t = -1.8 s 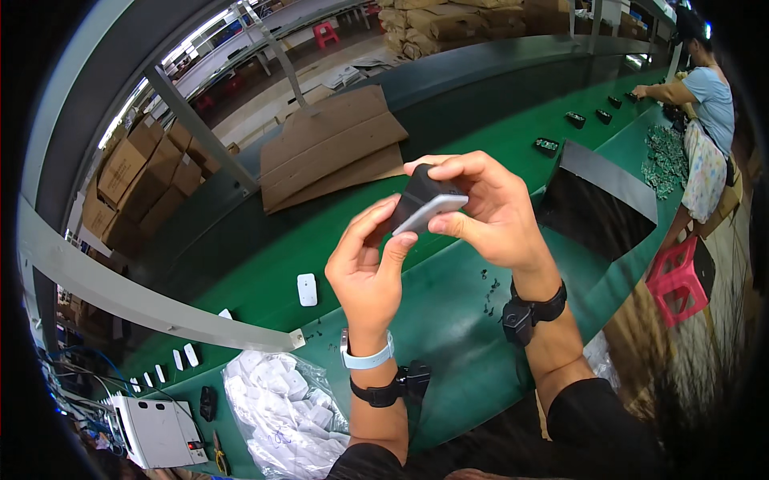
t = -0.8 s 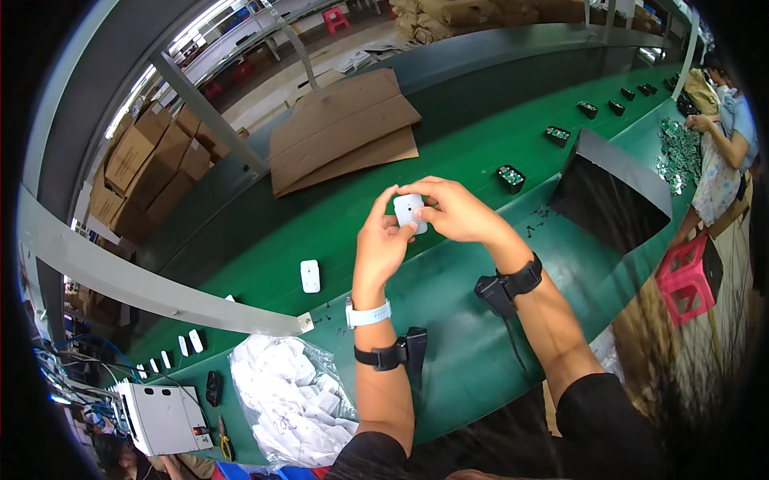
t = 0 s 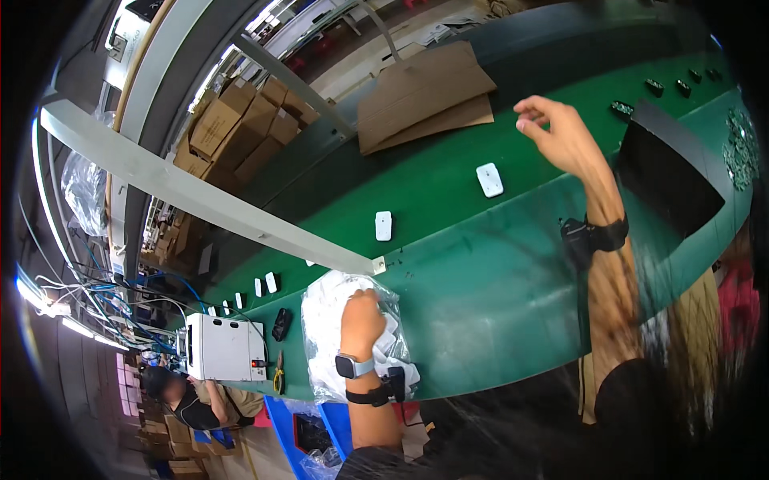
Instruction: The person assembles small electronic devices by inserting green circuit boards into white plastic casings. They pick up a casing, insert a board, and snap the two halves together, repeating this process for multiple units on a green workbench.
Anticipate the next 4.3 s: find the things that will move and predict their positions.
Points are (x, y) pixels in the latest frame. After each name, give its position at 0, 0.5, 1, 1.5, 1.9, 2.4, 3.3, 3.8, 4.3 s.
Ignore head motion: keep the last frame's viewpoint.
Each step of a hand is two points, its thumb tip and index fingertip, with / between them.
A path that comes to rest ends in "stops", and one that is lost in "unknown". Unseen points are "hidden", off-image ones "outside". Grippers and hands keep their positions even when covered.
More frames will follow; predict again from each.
white plastic cover: hidden hidden hidden (523, 181) hidden hidden (472, 150) (479, 159) (481, 162)
left hand: (375, 310)/(377, 301) (366, 303)/(365, 283) (361, 288)/(366, 285) (518, 186)/(517, 174) (533, 196)/(526, 191) (527, 183)/(515, 174) (468, 154)/(469, 146) (473, 157)/(475, 149) (468, 147)/(475, 141)
right hand: (518, 127)/(517, 116) (587, 174)/(586, 174) (578, 186)/(578, 183) (549, 170)/(550, 160) (490, 289)/(466, 281) (526, 219)/(519, 210) (581, 240)/(578, 235) (576, 244)/(576, 241) (567, 237)/(570, 233)

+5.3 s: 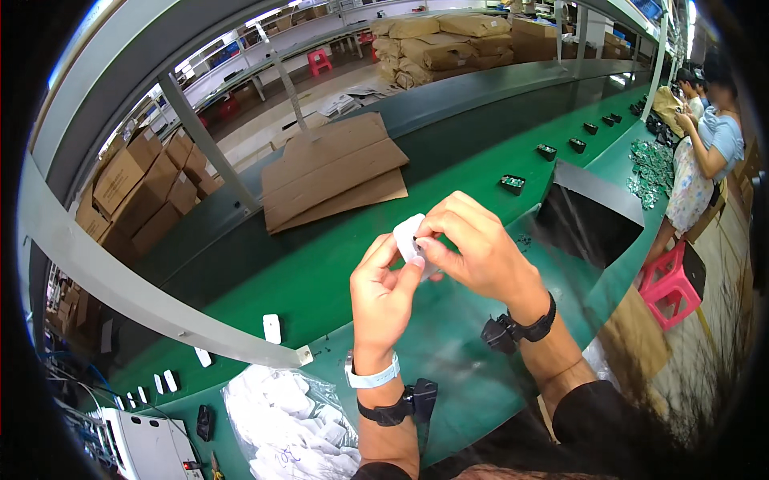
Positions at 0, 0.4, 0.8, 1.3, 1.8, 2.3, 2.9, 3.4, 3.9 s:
white plastic cover: (408, 238) (411, 241) (420, 240) (408, 240) (372, 239) (375, 238) (395, 234) (414, 225) (416, 229)
black casing with circuit board: hidden hidden hidden hidden (447, 235) (428, 238) (433, 229) stops
small black button insert: (416, 241) (418, 242) (420, 240) (394, 237) (372, 235) (376, 233) (396, 230) hidden hidden
left hand: (420, 255)/(420, 226) (421, 258)/(420, 228) (413, 248)/(408, 225) (405, 241)/(406, 230) (369, 242)/(371, 234) (374, 241)/(378, 226) (376, 233)/(389, 210) (414, 233)/(415, 211) (425, 246)/(409, 216)
right hand: (425, 245)/(433, 235) (429, 244)/(437, 233) (432, 236)/(424, 217) (416, 237)/(414, 223) (448, 244)/(449, 226) (437, 258)/(432, 214) (437, 233)/(434, 205) (436, 236)/(434, 212) (438, 240)/(428, 210)

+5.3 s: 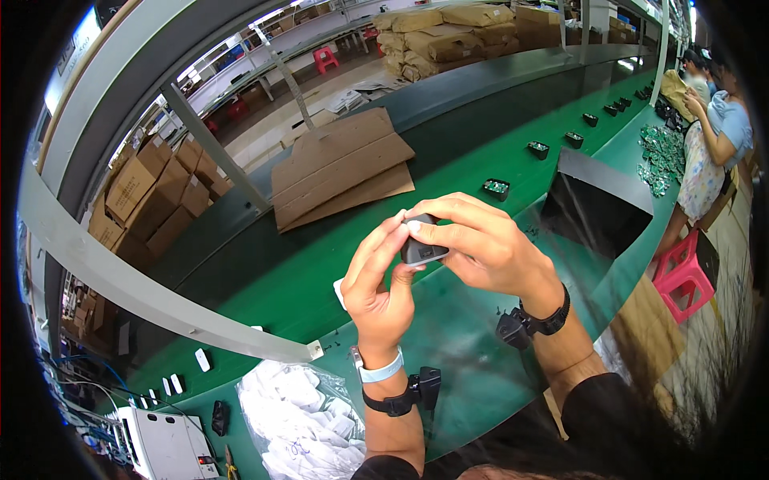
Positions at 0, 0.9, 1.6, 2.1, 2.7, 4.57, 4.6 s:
white plastic cover: (427, 259) (421, 256) (407, 268) stops
white plastic cover: hidden hidden hidden hidden (374, 247) (367, 265) (366, 265)
left hand: (418, 257)/(402, 226) (389, 233)/(381, 220) (317, 412)/(305, 398) (307, 397)/(296, 376) (383, 266)/(353, 226) (344, 266)/(350, 220) (348, 265)/(347, 218)
right hand: (440, 247)/(417, 228) (425, 258)/(416, 241) (422, 217)/(418, 201) (464, 198)/(461, 187) (465, 233)/(470, 229) (396, 264)/(398, 237) (395, 262)/(398, 234)

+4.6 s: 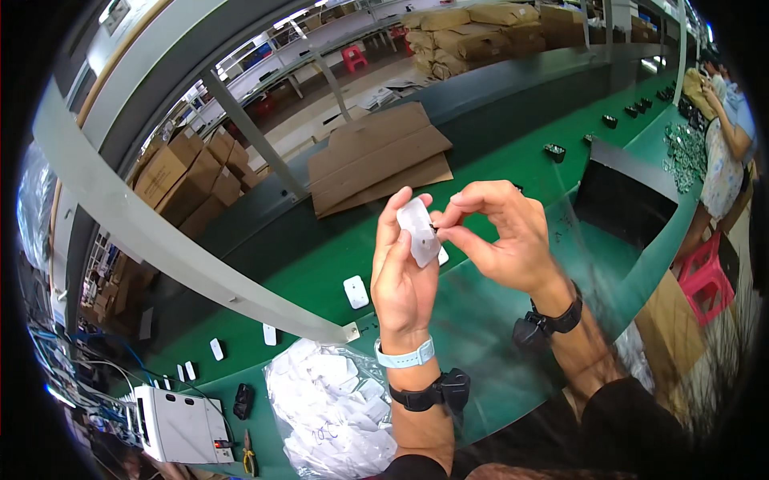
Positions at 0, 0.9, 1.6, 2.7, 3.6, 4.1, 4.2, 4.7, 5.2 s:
white plastic cover: (418, 232) (439, 234) (442, 234) (420, 231) (410, 232) (411, 228) (391, 231) (416, 221) (434, 215)
black casing with circuit board: (531, 183) (531, 183) (531, 183) (531, 183) (495, 192) (481, 196) (462, 185) (462, 229) (469, 209)
small black button insert: (434, 227) (451, 231) (455, 232) (429, 229) (412, 228) (412, 223) (393, 226) (416, 216) hidden
left hand: (402, 230)/(400, 188) (456, 263)/(430, 260) (442, 245)/(418, 200) (420, 236)/(390, 202) (404, 234)/(391, 219) (410, 230)/(416, 219) (392, 233)/(398, 221) (392, 222)/(413, 208) (425, 221)/(425, 198)
right hand: (447, 228)/(454, 198) (466, 232)/(469, 205) (466, 238)/(467, 214) (442, 232)/(443, 197) (455, 240)/(436, 185) (486, 207)/(485, 191) (468, 196)/(464, 180) (467, 233)/(467, 206) (472, 210)/(467, 190)

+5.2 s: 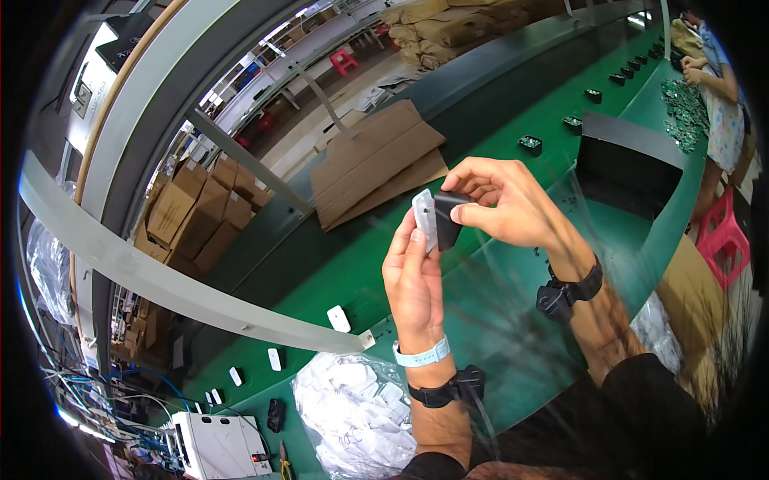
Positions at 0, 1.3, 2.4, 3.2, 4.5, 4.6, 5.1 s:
white plastic cover: (424, 221) (440, 249) (411, 268) stops
black casing with circuit board: (447, 218) (446, 239) hidden hidden hidden hidden hidden
white plastic cover: hidden hidden hidden (365, 235) (421, 214) (420, 216) (435, 205)
left hand: (413, 230)/(414, 204) (367, 268)/(350, 257) (383, 397)/(376, 395) (355, 234)/(335, 210) (412, 216)/(397, 187) (412, 216)/(400, 190) (434, 212)/(417, 205)
right hand: (459, 213)/(452, 192) (444, 246)/(439, 230) (505, 155)/(501, 144) (510, 236)/(510, 234) (477, 233)/(476, 219) (471, 231)/(472, 218) (472, 204)/(466, 194)

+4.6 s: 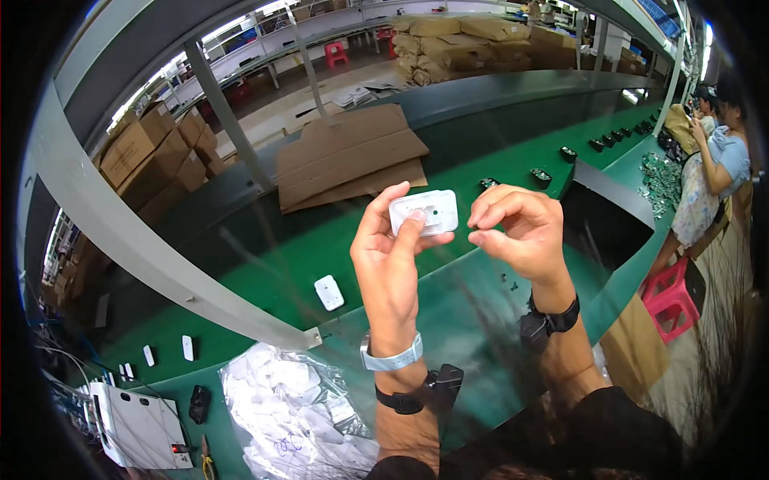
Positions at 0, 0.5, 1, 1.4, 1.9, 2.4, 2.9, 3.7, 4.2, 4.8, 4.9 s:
white plastic cover: (423, 214) (438, 206) (449, 206) (453, 206) (455, 206) (459, 206) (451, 207) (540, 159) (579, 152) (477, 204) (467, 212)
black casing with circuit board: (488, 184) (488, 184) (488, 184) (488, 184) (488, 184) (488, 184) (488, 184) (488, 184) (458, 194) (456, 228) (456, 223)
small black button insert: hidden (471, 205) (461, 202) (463, 201) (465, 204) (462, 207) (497, 184) (544, 153) (581, 146) (475, 199) (466, 208)
left hand: (415, 211)/(406, 182) (436, 213)/(418, 202) (448, 214)/(431, 198) (456, 214)/(440, 190) (459, 218)/(443, 193) (456, 217)/(441, 193) (448, 216)/(434, 195) (461, 195)/(443, 187) (468, 194)/(451, 188) (427, 249)/(388, 214) (431, 244)/(392, 210)
right hand: (474, 239)/(482, 226) (476, 213)/(476, 202) (471, 210)/(478, 203) (471, 209)/(483, 201) (474, 205)/(484, 195) (473, 204)/(465, 185) (463, 206)/(459, 191) (566, 164)/(533, 123) (602, 158)/(569, 119) (479, 221)/(464, 170) (469, 237)/(458, 182)

